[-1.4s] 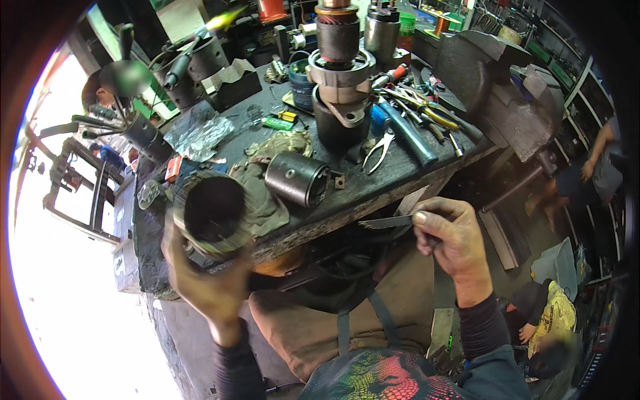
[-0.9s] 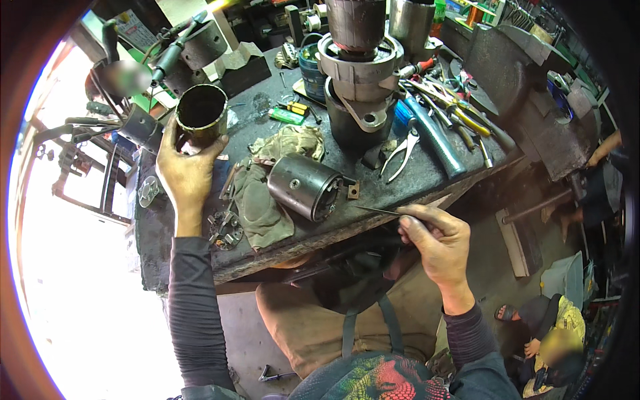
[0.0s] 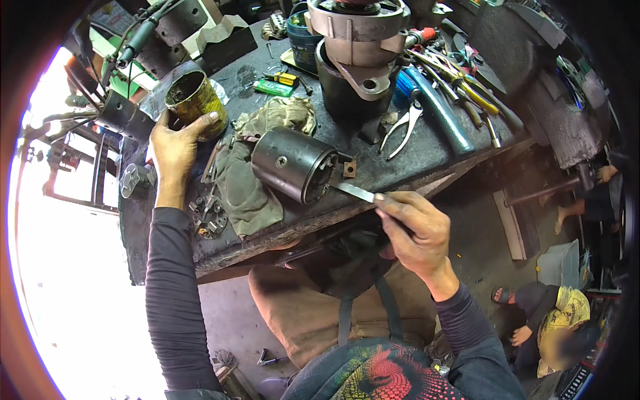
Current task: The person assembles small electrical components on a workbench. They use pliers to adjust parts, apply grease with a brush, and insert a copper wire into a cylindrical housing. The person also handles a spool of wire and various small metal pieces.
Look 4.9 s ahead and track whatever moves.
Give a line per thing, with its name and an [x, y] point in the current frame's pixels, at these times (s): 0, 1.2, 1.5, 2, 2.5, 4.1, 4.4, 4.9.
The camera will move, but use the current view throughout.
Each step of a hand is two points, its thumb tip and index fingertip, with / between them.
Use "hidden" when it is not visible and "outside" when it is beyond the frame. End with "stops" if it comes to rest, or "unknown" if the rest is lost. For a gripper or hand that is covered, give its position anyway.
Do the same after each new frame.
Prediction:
flat metal blade: [360, 193] [364, 192] [362, 194] [489, 110] hidden hidden hidden hidden
left hand: [213, 114]/[190, 102] [208, 129]/[174, 118] [180, 157]/[147, 136] [376, 246]/[353, 204] [574, 176]/[551, 149] [611, 148]/[607, 147] [609, 142]/[604, 141] [598, 118]/[596, 120]
right hand: [383, 213]/[377, 198] [382, 212]/[375, 197] [382, 213]/[377, 194] [493, 124]/[495, 115] [492, 183]/[488, 178] [605, 134]/[602, 133] [594, 137]/[592, 137] [592, 134]/[590, 135]

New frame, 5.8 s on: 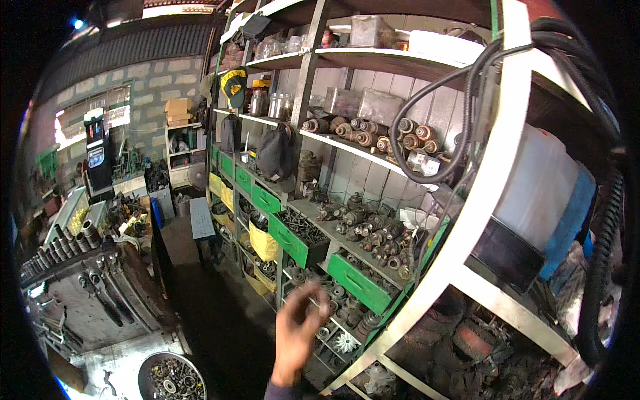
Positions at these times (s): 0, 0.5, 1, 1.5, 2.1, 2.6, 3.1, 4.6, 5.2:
clear plastic parts container: [343, 102] [348, 102] [351, 87] [302, 144] [211, 281] outside outside outside outside
round metal pan of screws: [171, 381] [171, 381] [171, 381] [171, 381] [171, 381] [180, 389] [156, 380] stops
small pink-red box: hidden hidden hidden hidden [219, 279] outside outside outside outside
copper wire bundle: hidden hidden hidden hidden [245, 274] outside outside outside hidden
left hand: [326, 308]/[318, 288] [342, 99]/[339, 83] [346, 86]/[342, 82] [323, 145]/[313, 126] [249, 310]/[231, 289] outside outside outside outside
right hand: outside [343, 344]/[342, 344] [319, 324]/[319, 326] [325, 355]/[326, 357] [244, 328]/[246, 329] [204, 373]/[216, 380] [189, 381]/[196, 381] outside outside

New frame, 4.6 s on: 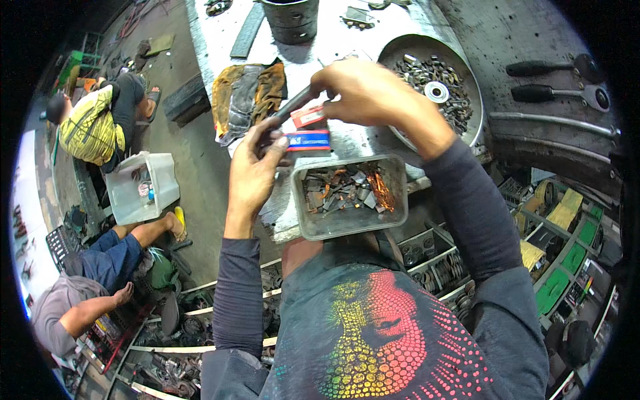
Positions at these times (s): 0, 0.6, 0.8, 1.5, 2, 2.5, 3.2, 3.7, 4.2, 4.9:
copper wire bundle: [380, 190] hidden hidden hidden [370, 181] [371, 179] stops
carbon brush with copper lead: hidden hidden hidden [338, 199] [281, 231] [289, 230] hidden hidden hidden [359, 240]
left hand: [287, 143]/[281, 122] [305, 187]/[303, 160] [306, 185]/[302, 161] [296, 194]/[293, 176] [283, 229]/[278, 215] [298, 234]/[300, 214] [311, 239]/[313, 210] [311, 241]/[313, 213] [314, 241]/[315, 209] [338, 262]/[345, 223]
right hand: [329, 110]/[323, 90] [355, 203]/[354, 195] [347, 203]/[349, 198] [347, 195]/[344, 198] [377, 202]/[369, 188] [353, 210]/[347, 202] [357, 219]/[356, 213] [351, 200]/[346, 186] [341, 203]/[350, 195] [372, 253]/[369, 235]

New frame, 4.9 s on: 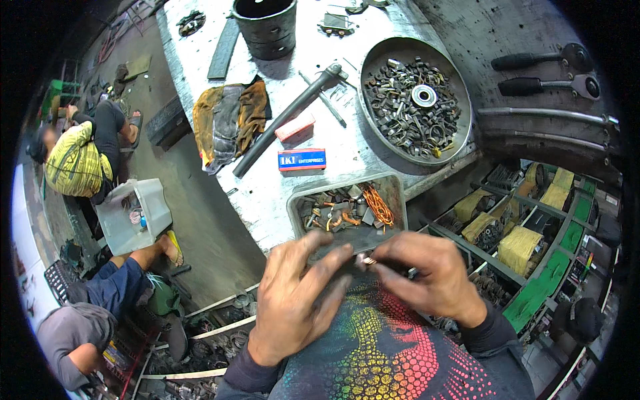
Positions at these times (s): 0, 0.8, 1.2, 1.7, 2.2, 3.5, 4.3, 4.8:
carbon brush with copper lead: [362, 261] [322, 269] [325, 268] [326, 266] [328, 267] hidden [356, 282] [311, 308]
left hand: [343, 284]/[347, 247] [315, 276]/[320, 257] [315, 276]/[322, 260] [318, 275]/[323, 260] [320, 276]/[325, 259] [314, 270]/[321, 257] [351, 290]/[346, 262] [300, 271]/[312, 262]
right hand: [376, 272]/[372, 255] [341, 241]/[340, 231] [348, 229]/[349, 221] [384, 226]/[385, 221] [373, 211]/[348, 204] [369, 225]/[362, 216] [381, 292]/[377, 278] [394, 286]/[378, 262]

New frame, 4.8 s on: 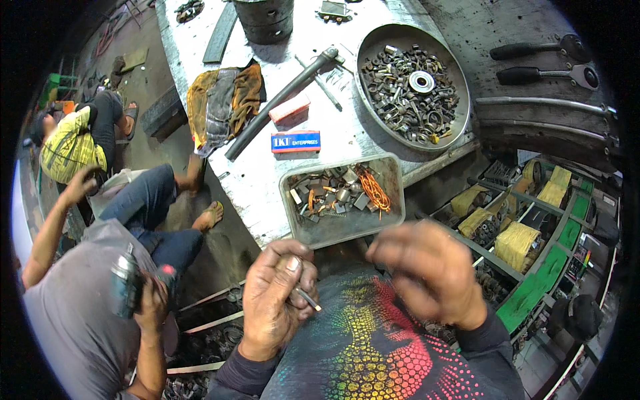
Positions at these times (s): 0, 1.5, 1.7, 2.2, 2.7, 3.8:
copper wire bundle: [373, 190] hidden [327, 213] [342, 206] hidden [304, 241]
left hand: [291, 255]/[304, 247] [306, 253]/[303, 247] [301, 256]/[297, 249] [300, 261]/[297, 252] [298, 260]/[294, 254] [324, 258]/[313, 239]
right hand: [391, 273]/[374, 246] [314, 227]/[314, 209] [323, 256]/[324, 236] [356, 263]/[348, 227] [310, 243]/[317, 219] [392, 231]/[374, 202]

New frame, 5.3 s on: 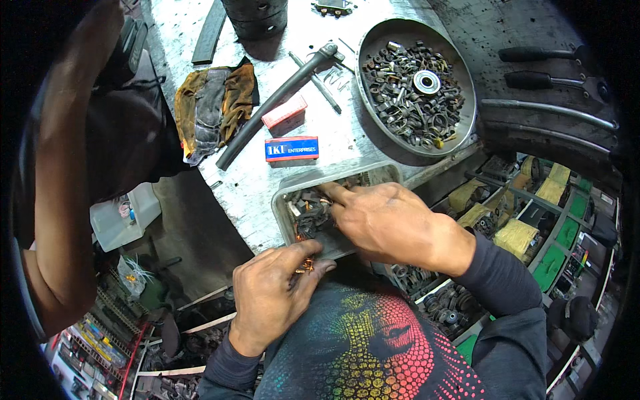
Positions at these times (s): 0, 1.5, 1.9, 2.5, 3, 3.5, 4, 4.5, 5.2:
copper wire bundle: [305, 260] [304, 257] [306, 207] stops
carbon brush with copper lead: hidden hidden [288, 270] [365, 232] [373, 259] [367, 294] [357, 343] [362, 320] [373, 345]
left hand: [328, 267]/[316, 246] [326, 264]/[314, 246] [326, 268]/[306, 229] [361, 242]/[357, 225] [366, 262]/[357, 261] [363, 300]/[358, 298] [352, 342]/[346, 336] [361, 328]/[349, 322] [366, 356]/[362, 344]
right hand: [356, 231]/[358, 224] [391, 232]/[374, 218] [344, 203]/[345, 198] [387, 242]/[383, 220] [385, 266]/[386, 251] [387, 301]/[389, 288] [411, 343]/[433, 327] [394, 333]/[401, 317] [405, 356]/[413, 342]

